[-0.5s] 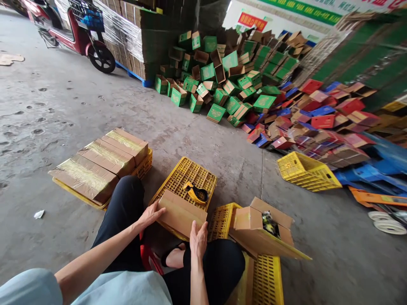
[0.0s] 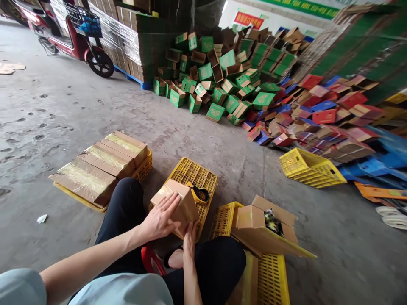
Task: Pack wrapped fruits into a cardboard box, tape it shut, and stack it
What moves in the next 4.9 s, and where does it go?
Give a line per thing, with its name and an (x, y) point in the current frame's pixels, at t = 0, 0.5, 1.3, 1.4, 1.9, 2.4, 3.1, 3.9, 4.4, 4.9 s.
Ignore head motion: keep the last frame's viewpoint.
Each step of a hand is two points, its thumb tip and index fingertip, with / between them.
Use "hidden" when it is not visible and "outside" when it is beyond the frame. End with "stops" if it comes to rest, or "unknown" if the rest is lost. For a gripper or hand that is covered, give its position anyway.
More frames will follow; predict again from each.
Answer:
taped brown cardboard box: (176, 206) (193, 222) (200, 222) (200, 222) (199, 220) (197, 220) (200, 223) (191, 227) (177, 215) (178, 212)
left hand: (179, 221)/(180, 196) (205, 261)/(208, 228) (193, 233)/(198, 214) (192, 232)/(197, 212) (190, 219)/(191, 200) (184, 218)/(186, 205) (188, 223)/(191, 205) (191, 233)/(191, 209) (193, 253)/(198, 227) (178, 232)/(182, 211)
right hand: (191, 222)/(195, 220) (204, 238)/(207, 223) (200, 231)/(206, 219) (195, 229)/(200, 216) (191, 228)/(195, 212) (188, 220)/(192, 206) (188, 219)/(191, 204) (200, 237)/(218, 232) (198, 230)/(197, 218) (185, 232)/(192, 215)

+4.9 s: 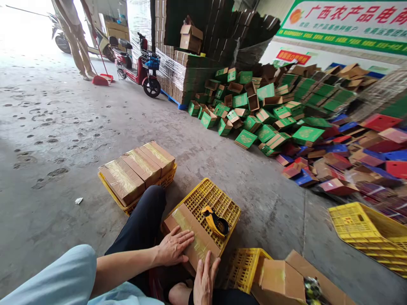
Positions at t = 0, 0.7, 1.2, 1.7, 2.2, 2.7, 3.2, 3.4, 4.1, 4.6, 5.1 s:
left hand: (188, 262)/(196, 238) (184, 230)/(184, 213) (185, 230)/(183, 209) (183, 228)/(181, 209) (183, 231)/(183, 215) (187, 253)/(191, 227) (183, 233)/(182, 213) (182, 229)/(183, 213) (178, 220)/(180, 211) (178, 219)/(178, 210) (178, 223)/(176, 208)
right hand: (196, 266)/(206, 248) (203, 263)/(202, 249) (206, 262)/(203, 246) unknown

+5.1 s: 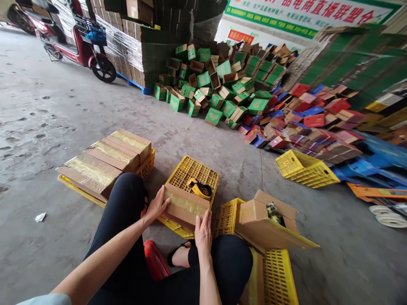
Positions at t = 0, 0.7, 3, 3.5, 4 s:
taped brown cardboard box: (184, 208) (183, 207) (200, 213) (209, 209) (206, 212)
left hand: (170, 196)/(165, 185) (169, 198)/(166, 190) (217, 247)/(216, 211) (224, 233)/(219, 205) (211, 216)/(207, 197)
right hand: (199, 217)/(209, 210) (189, 207)/(209, 213) unknown

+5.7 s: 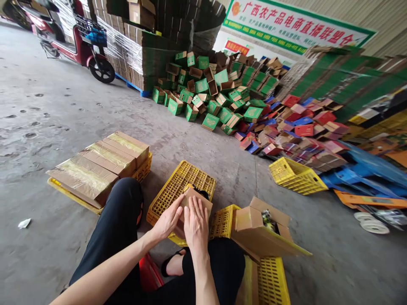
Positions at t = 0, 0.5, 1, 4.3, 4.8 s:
taped brown cardboard box: (192, 213) (187, 213) (173, 204) (129, 127) (128, 128)
left hand: (181, 207)/(184, 196) (174, 203)/(178, 194) (152, 189)/(152, 183) (115, 111)/(115, 116) (111, 113)/(110, 118)

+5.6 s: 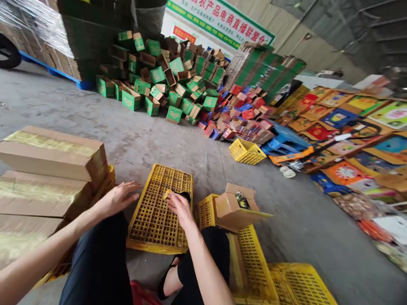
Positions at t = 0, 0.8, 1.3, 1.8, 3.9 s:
open cardboard box of wrapped fruit: hidden (242, 259) (229, 261) (234, 260) (231, 257)
left hand: (139, 193)/(143, 187) (241, 236)/(238, 228) (232, 245)/(231, 240) (231, 252)/(229, 249) (228, 241)/(226, 235)
right hand: (172, 193)/(170, 193) (256, 260)/(250, 259) (223, 279)/(221, 279) unknown

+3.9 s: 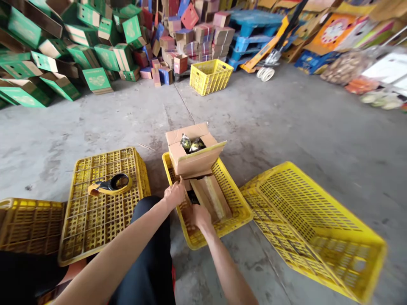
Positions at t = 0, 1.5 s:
open cardboard box of wrapped fruit: (189, 203) (68, 231)
left hand: (182, 190)/(183, 184) (25, 263)/(52, 240)
right hand: (194, 213)/(192, 213) (103, 237)/(92, 232)

